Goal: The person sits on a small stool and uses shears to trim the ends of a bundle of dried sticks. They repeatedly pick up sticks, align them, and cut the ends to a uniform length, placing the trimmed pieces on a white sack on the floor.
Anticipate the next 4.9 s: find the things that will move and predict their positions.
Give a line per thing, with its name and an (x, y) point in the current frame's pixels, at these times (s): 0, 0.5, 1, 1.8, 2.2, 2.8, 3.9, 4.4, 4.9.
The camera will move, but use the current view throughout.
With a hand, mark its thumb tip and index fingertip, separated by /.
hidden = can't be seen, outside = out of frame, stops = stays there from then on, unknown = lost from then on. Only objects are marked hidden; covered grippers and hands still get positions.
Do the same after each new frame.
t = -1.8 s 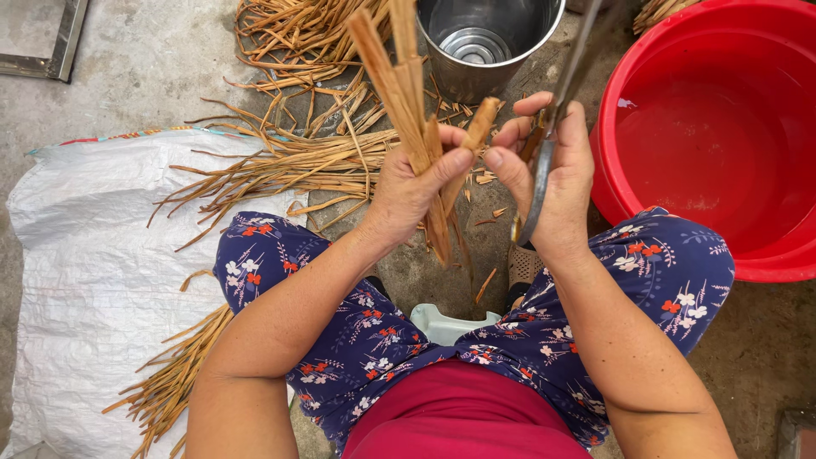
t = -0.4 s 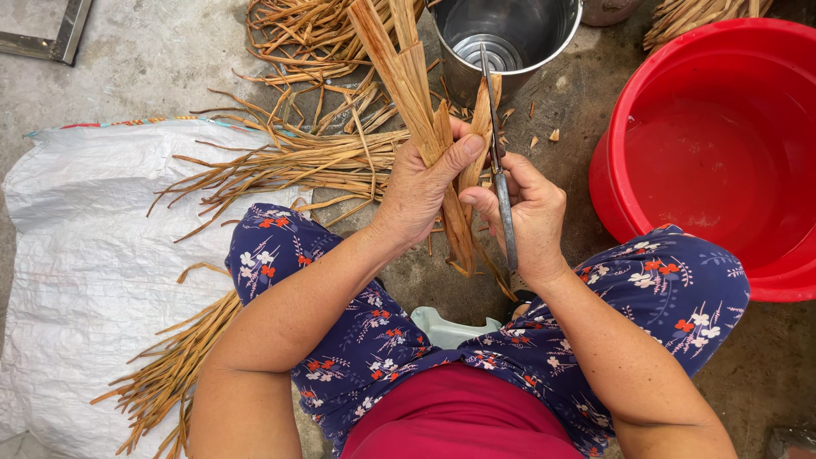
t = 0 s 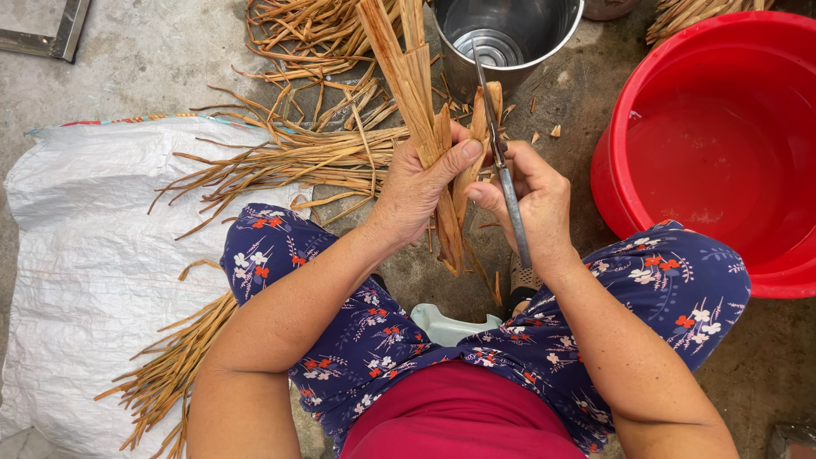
large metal shears: (497, 144) (537, 130) (488, 158) (502, 147) (499, 145) (550, 145) (485, 154) (481, 160) (522, 146)
small bundle of dried stalks: (431, 140) (431, 142) (423, 141) (427, 143) (433, 147) (469, 153) (415, 145) (415, 145) (427, 144)
left hand: (470, 146)/(472, 147) (468, 149)/(473, 148) (456, 139)/(464, 133) (459, 146)/(468, 142) (469, 151)/(476, 148) (499, 184)/(493, 129) (445, 136)/(447, 117) (446, 138)/(444, 126) (455, 138)/(462, 127)
right hand: (464, 187)/(481, 158) (489, 173)/(507, 143) (453, 198)/(477, 162) (459, 188)/(489, 148) (463, 183)/(488, 150) (482, 175)/(517, 135) (449, 208)/(489, 139) (436, 211)/(479, 146) (474, 175)/(500, 142)

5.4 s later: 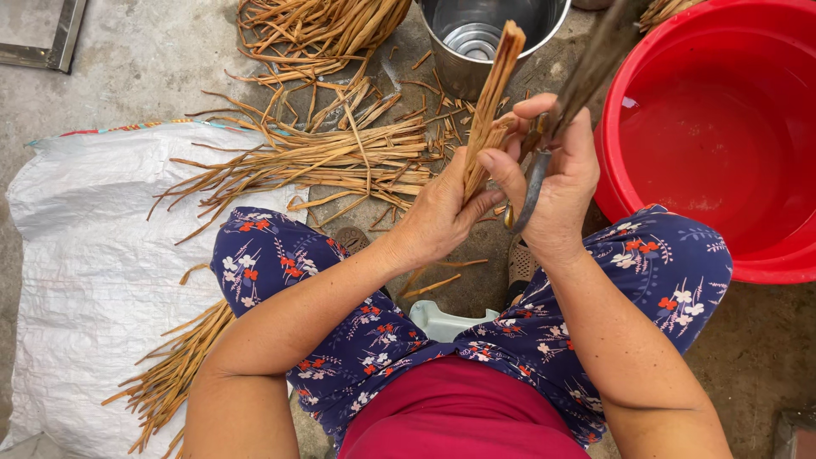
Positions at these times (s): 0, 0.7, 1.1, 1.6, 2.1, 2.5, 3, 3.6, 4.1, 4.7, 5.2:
large metal shears: (548, 130) (523, 126) (467, 142) (466, 146) (470, 147) (498, 129) (545, 122) (547, 107) (507, 122) (496, 130) (474, 139)
small bundle of dried stalks: (477, 156) (422, 146) (406, 140) (405, 140) (410, 141) (418, 140) (464, 154) (418, 154) (417, 151) (403, 150) (403, 151)
left hand: (503, 194)/(489, 128) (462, 149)/(459, 141) (428, 123)/(430, 117) (427, 123)/(432, 113) (435, 127)/(439, 119) (442, 134)/(453, 125) (477, 174)/(471, 140) (450, 128)/(449, 121) (453, 136)/(448, 121) (428, 125)/(436, 111) (428, 123)/(424, 115)
right hand: (482, 153)/(523, 117) (465, 169)/(509, 105) (433, 198)/(467, 126) (431, 198)/(459, 136) (440, 188)/(460, 145) (456, 168)/(472, 134) (481, 152)/(518, 111) (491, 146)/(518, 105) (463, 161)/(483, 121) (458, 169)/(477, 125) (434, 188)/(472, 127)

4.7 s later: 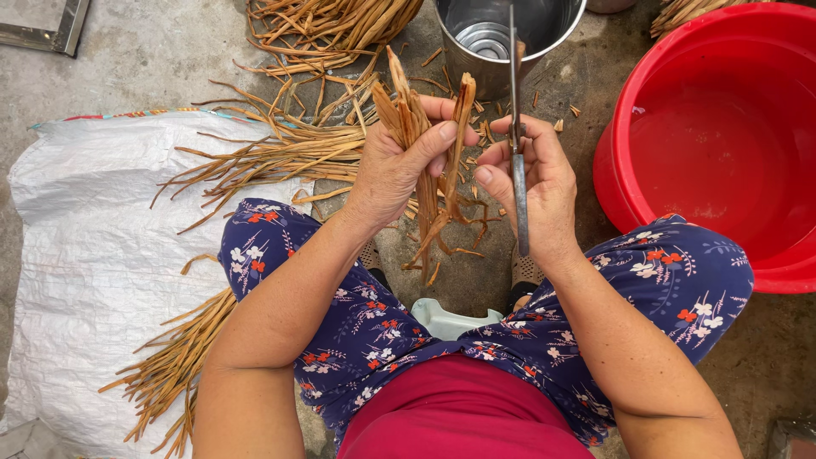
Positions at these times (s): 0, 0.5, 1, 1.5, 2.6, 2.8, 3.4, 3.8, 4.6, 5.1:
large metal shears: (516, 134) (494, 142) (488, 145) (512, 133) (568, 120) (658, 116) (583, 95) (575, 118) (445, 161) (446, 168)
small bundle of dried stalks: (422, 150) (422, 151) (430, 154) (425, 150) (516, 140) (549, 164) (376, 111) (280, 66) (302, 64) (300, 65)
left hand: (450, 126)/(457, 112) (449, 124)/(444, 116) (460, 131)/(456, 124) (455, 126)/(459, 113) (500, 168)/(492, 88) (525, 263)/(535, 235) (334, 64)/(375, 62) (194, 48)/(217, 28) (207, 47)/(233, 18) (195, 49)/(218, 19)
right hand: (476, 171)/(498, 128) (451, 189)/(492, 129) (446, 189)/(478, 139) (466, 170)/(491, 136) (505, 125)/(532, 91) (612, 95)/(618, 94) (557, 89)/(570, 64) (546, 148)/(537, 125) (450, 182)/(427, 180) (445, 195)/(430, 194)

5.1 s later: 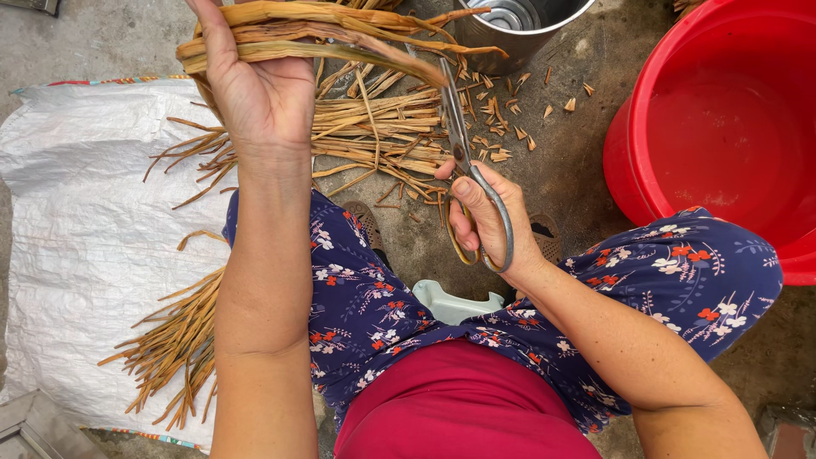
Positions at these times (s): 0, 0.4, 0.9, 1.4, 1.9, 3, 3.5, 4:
large metal shears: (460, 150) (468, 140) (501, 119) (484, 112) (452, 169) (496, 133) (470, 193) (477, 182)
small bundle of dried stalks: (306, 33) (306, 36) (302, 43) (304, 50) (260, 35) (399, 113) (318, 86) (283, 73)
left hand: (192, 11)/outside (190, 10)/outside (188, 9)/outside (197, 14)/outside (156, 13)/outside (422, 56)/(457, 55) outside outside
right hand: (459, 180)/(441, 178) (488, 156)/(448, 159) (503, 136)/(478, 145) (491, 121)/(468, 138) (463, 176)/(435, 188) (462, 145)/(483, 133) (454, 212)/(460, 201) (441, 189)/(450, 139)

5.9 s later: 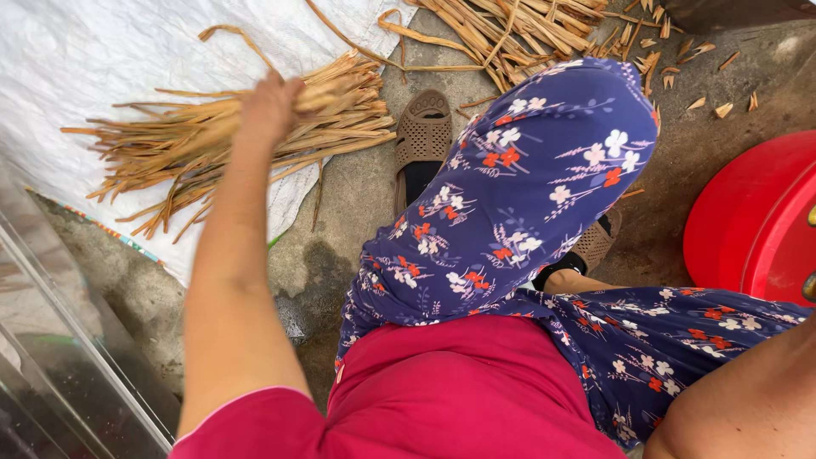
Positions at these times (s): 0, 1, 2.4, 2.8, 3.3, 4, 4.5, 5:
large metal shears: (810, 255) outside outside outside outside outside outside outside
small bundle of dried stalks: (261, 117) (244, 133) hidden hidden hidden hidden hidden hidden
thick bundle of dried stalks: hidden outside outside outside outside outside (815, 125) (707, 163)
left hand: (321, 116)/(302, 80) (491, 49)/(500, 32) (469, 21)/outside outside outside (718, 191)/outside (780, 220)/outside (718, 224)/(768, 160)
right hand: (792, 188)/(796, 183) (770, 220)/outside (755, 210)/outside outside outside outside outside outside

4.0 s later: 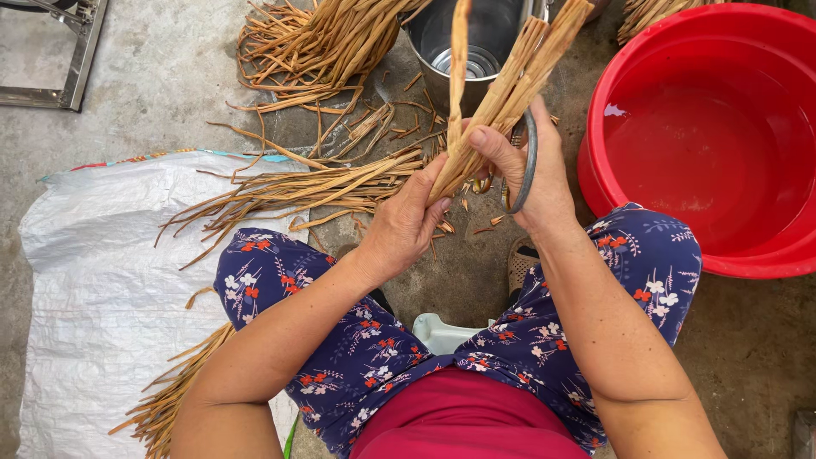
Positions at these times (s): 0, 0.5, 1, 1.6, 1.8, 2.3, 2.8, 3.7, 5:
large metal shears: (527, 115) (469, 108) (609, 72) (591, 82) (582, 80) (550, 94) (528, 106) (507, 111) (465, 147)
thick bundle of dried stalks: (469, 147) (440, 146) (445, 189) (438, 186) (438, 191) (425, 181) (424, 175) (413, 166) (406, 167)
left hand: (446, 201)/(445, 152) (469, 196)/(462, 120) (467, 217)/(473, 166) (455, 210)/(478, 183) (454, 213)/(475, 188) (449, 197)/(458, 172) (449, 186)/(456, 164) (438, 170)/(442, 159) (427, 159)/(432, 148)
right hand: (474, 130)/(492, 92) (428, 169)/(454, 103) (528, 108)/(590, 62) (529, 108)/(574, 70) (519, 115)/(558, 77) (489, 138)/(519, 92) (470, 145)/(506, 101) (456, 153)/(483, 103) (434, 179)/(452, 147)

